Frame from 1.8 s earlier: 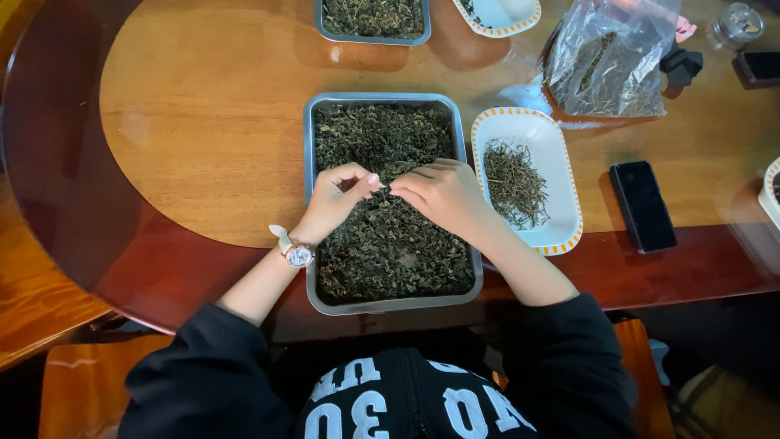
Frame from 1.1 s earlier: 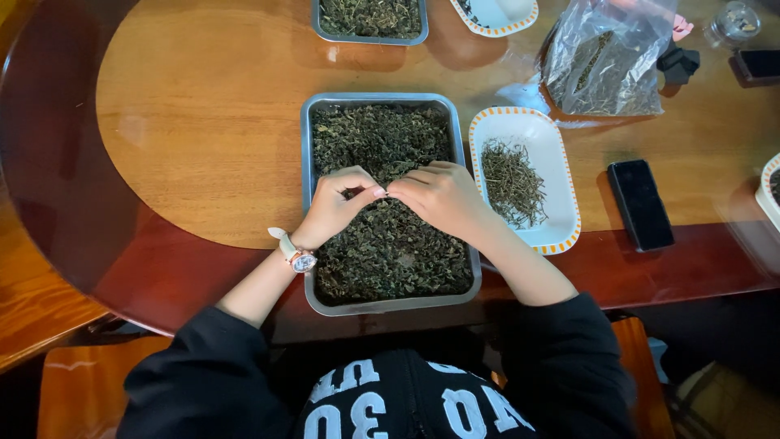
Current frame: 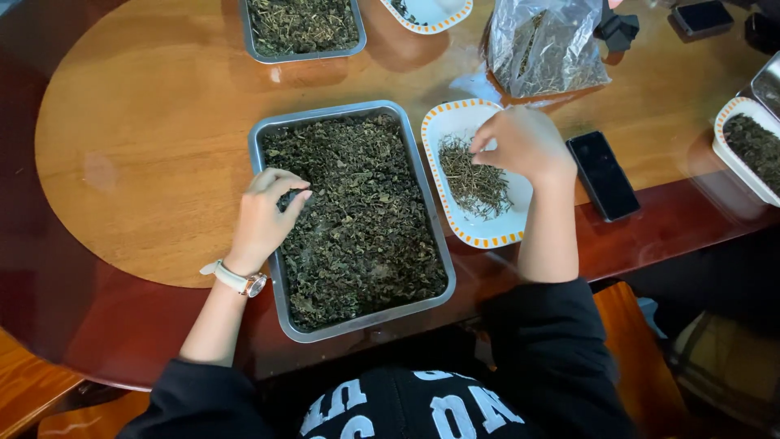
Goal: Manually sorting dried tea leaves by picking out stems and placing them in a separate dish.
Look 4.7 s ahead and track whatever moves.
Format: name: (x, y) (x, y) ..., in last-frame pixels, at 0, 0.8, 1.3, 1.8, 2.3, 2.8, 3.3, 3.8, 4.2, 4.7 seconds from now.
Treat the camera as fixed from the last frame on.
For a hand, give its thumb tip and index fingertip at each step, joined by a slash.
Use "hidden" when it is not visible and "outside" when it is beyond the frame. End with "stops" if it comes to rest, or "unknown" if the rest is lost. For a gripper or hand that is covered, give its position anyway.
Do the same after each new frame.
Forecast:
dried dark green tea leaves: (353, 219) (353, 219) (347, 218) (350, 223) (353, 246) (346, 219) (347, 213) stops
thin tea stem: hidden hidden hidden hidden hidden hidden hidden (371, 224) (360, 225) (446, 179)
left hand: (308, 193)/(308, 189) (314, 219)/(314, 205) (318, 236)/(321, 213) (336, 240)/(340, 219) (347, 280)/(354, 266) (315, 225)/(326, 215) (353, 265)/(352, 257) (343, 243)/(347, 242) (341, 236)/(343, 234) (373, 295)/(391, 276)
right hand: (476, 157)/(474, 154) (409, 211)/(390, 168) (391, 233)/(354, 176) (373, 243)/(347, 200) (398, 263)/(378, 250) (382, 218)/(368, 205) (384, 240)/(385, 243) (382, 222)/(387, 221) (370, 221)/(372, 223) (454, 176)/(451, 179)

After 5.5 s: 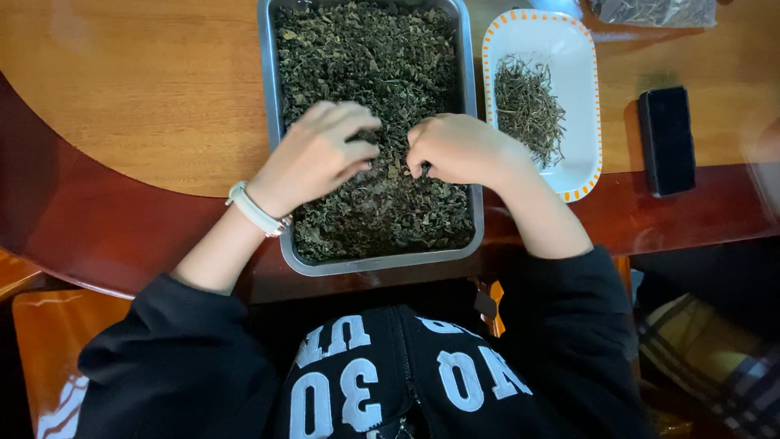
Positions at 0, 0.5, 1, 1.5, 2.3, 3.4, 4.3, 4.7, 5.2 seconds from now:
left hand: (368, 164)/(375, 157) (376, 188)/(380, 183) (365, 183)/(372, 182) (370, 190)/(373, 181) (332, 186)/(340, 179) (375, 172)/(361, 167) (358, 174)/(358, 170) (357, 165)/(358, 163) (347, 143)/(345, 142)
right hand: (433, 173)/(422, 177) (434, 166)/(431, 163) (430, 163)/(425, 160) (409, 177)/(409, 176) (396, 161)/(397, 165) (422, 119)/(414, 122) (407, 214)/(411, 216) (414, 146)/(421, 140) (396, 158)/(401, 162)

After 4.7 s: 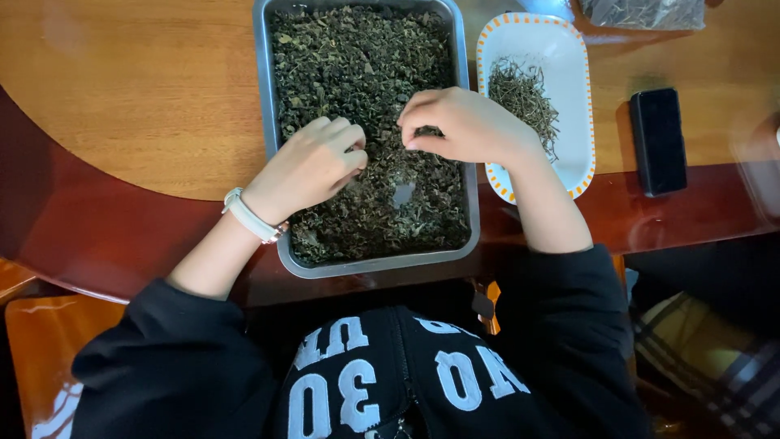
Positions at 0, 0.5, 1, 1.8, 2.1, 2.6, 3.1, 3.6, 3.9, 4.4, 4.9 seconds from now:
dried dark green tea leaves: (372, 132) (370, 131) (370, 135) (373, 144) (373, 144) (373, 144) (373, 144) (370, 144) (367, 130) (366, 138) (373, 167)
thin tea stem: hidden hidden hidden (369, 147) (362, 152) (439, 108) hidden hidden hidden hidden hidden
left hand: (353, 167)/(354, 165) (343, 146)/(341, 144) (349, 148)/(349, 145) (374, 155)/(367, 152) (373, 157)/(362, 156) (368, 140)/(367, 139) (326, 148)/(336, 97) (357, 162)/(358, 73) (348, 144)/(355, 91) (351, 152)/(362, 105) (357, 195)/(387, 162)
right hand: (409, 147)/(416, 142) (392, 160)/(397, 163) (391, 148)/(398, 153) (367, 147)/(367, 143) (365, 151)/(362, 148) (443, 105)/(442, 114) (537, 117)/(537, 94) (395, 160)/(379, 62) (379, 148)/(371, 88) (375, 156)/(364, 98) (404, 189)/(375, 154)

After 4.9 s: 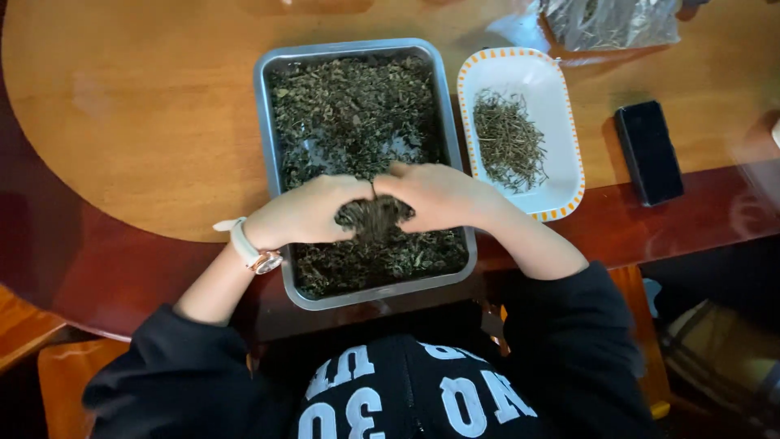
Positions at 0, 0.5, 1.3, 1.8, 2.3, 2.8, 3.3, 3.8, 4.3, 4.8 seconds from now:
dried dark green tea leaves: (370, 201) (363, 170) stops
left hand: (356, 229)/(383, 196) (341, 186)/(357, 162) (339, 179)/(363, 147) (352, 222)/(375, 160) (357, 220)/(372, 157) (370, 217)/(389, 182) (345, 188)/(363, 169) (341, 205)/(340, 207) (338, 208)/(334, 206) (353, 197)/(350, 196)
right hand: (401, 220)/(371, 189) (390, 175)/(371, 120) (409, 193)/(375, 144) (412, 185)/(393, 154) (393, 196)/(374, 184) (396, 165)/(383, 162) (402, 158)/(405, 166) (404, 154)/(403, 160) (402, 166)/(404, 168) (366, 188)/(374, 192)

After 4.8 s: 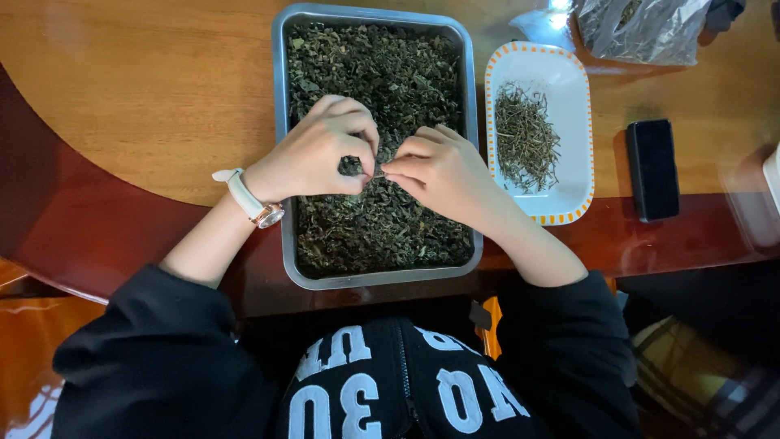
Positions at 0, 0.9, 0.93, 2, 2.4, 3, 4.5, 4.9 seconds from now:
thin tea stem: hidden hidden hidden hidden hidden (380, 136) (527, 95) hidden
left hand: (368, 177)/(365, 176) (346, 124)/(341, 84) (345, 123)/(340, 85) (348, 125)/(354, 104) (335, 118)/(339, 116) (362, 134)/(363, 131) (374, 140)/(374, 140) (329, 77)/(328, 73)
right hand: (385, 170)/(392, 175) (449, 123)/(446, 139) (433, 132)/(430, 143) (408, 156)/(413, 165) (408, 158)/(412, 162) (404, 139)/(396, 142) (535, 95)/(531, 100) (481, 128)/(476, 108)

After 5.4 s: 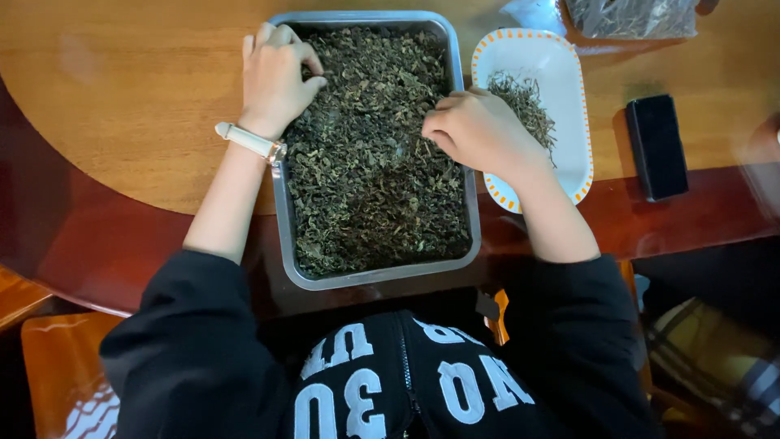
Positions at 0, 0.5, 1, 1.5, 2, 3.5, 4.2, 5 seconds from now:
thin tea stem: hidden hidden (412, 131) (392, 111) (421, 106) hidden hidden hidden
left hand: (326, 81)/(320, 74) (326, 83)/(325, 71) (331, 77)/(332, 74) (348, 95)/(361, 96) (343, 100)/(354, 95) (337, 119)/(361, 92) stops
right hand: (432, 129)/(434, 144) (426, 144)/(428, 158) (418, 136)/(421, 135) (395, 113)/(393, 109) (432, 101)/(429, 108) (411, 174)/(393, 162) (411, 194)/(400, 185) (405, 164)/(404, 166)

